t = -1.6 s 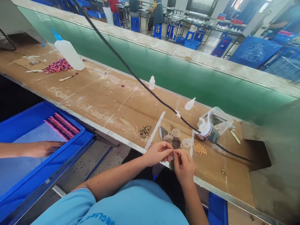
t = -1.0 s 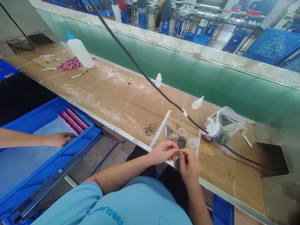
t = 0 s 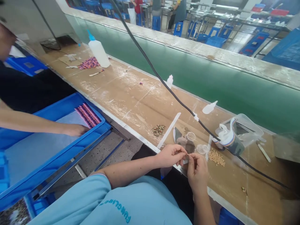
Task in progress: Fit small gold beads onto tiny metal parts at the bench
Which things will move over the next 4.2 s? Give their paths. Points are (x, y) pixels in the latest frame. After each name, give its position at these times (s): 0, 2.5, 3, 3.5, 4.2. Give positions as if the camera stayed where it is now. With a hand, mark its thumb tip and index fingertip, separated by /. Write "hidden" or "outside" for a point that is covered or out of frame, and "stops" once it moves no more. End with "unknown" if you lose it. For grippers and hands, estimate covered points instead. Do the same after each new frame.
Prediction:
tiny brass metal cap: (188, 155) hidden hidden hidden (185, 148)

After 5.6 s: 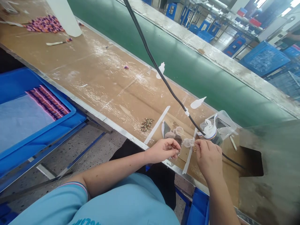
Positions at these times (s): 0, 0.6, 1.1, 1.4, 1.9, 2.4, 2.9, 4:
small gold bead: hidden hidden hidden hidden (195, 145) (182, 150) (180, 150) (180, 155)
right hand: (196, 143)/(195, 144) (195, 143)/(194, 145) (198, 143)/(197, 145) (196, 143)/(195, 146) (197, 145)/(196, 147) (184, 151)/(182, 154) (182, 151)/(179, 154) (181, 157)/(180, 156)

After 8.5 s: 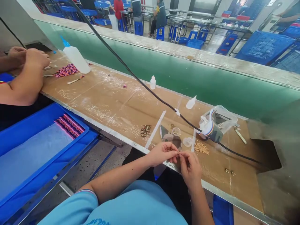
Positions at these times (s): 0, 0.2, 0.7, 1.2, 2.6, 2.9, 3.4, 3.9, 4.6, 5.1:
tiny brass metal cap: hidden hidden hidden hidden hidden (141, 134) (153, 135) (167, 143) (166, 144) (170, 149)
small gold bead: hidden hidden hidden hidden hidden hidden hidden hidden (191, 141) (176, 150)
left hand: (183, 153)/(178, 154) (182, 153)/(178, 154) (182, 153)/(178, 154) (181, 153)/(177, 154) (139, 136)/(141, 137) (141, 136)/(144, 137) (151, 137)/(151, 137) (168, 146)/(166, 142) (167, 145)/(166, 144) (171, 148)/(169, 147)
right hand: (181, 156)/(179, 156) (181, 155)/(179, 155) (181, 155)/(179, 155) (180, 155)/(178, 155) (181, 154)/(181, 154) (181, 154)/(181, 154) (195, 147)/(195, 149) (192, 141)/(193, 143) (193, 141)/(193, 143) (178, 150)/(177, 153)

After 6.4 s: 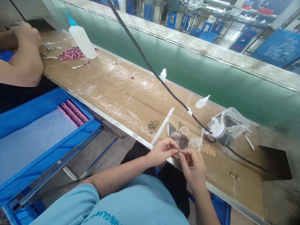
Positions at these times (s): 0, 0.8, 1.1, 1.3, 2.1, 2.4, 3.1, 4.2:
tiny brass metal cap: (180, 151) (181, 152) (180, 153) (185, 154) (182, 148) (178, 147) (176, 149) (176, 149)
left hand: (181, 150)/(177, 149) (182, 153)/(179, 152) (182, 153)/(178, 152) (177, 150)/(173, 148) (173, 147)/(176, 148) (170, 145)/(172, 145) (171, 150)/(177, 150) (172, 154)/(179, 153)
right hand: (181, 153)/(182, 154) (183, 156)/(181, 155) (184, 157)/(183, 155) (188, 158)/(185, 154) (185, 151)/(182, 148) (183, 155)/(178, 148) (182, 152)/(175, 148) (181, 153)/(174, 149)

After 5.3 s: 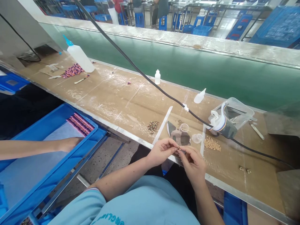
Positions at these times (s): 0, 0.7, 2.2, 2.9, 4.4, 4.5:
tiny brass metal cap: (179, 148) (183, 149) (213, 151) (208, 149) (229, 159) (229, 159)
left hand: (180, 149)/(177, 147) (182, 151)/(179, 149) (182, 151)/(179, 150) (182, 150)/(180, 150) (189, 150)/(186, 152) (188, 149)/(186, 152)
right hand: (180, 151)/(179, 148) (188, 153)/(186, 150) (213, 152)/(211, 154) (208, 149)/(205, 150) (188, 152)/(186, 150) (188, 152)/(186, 150)

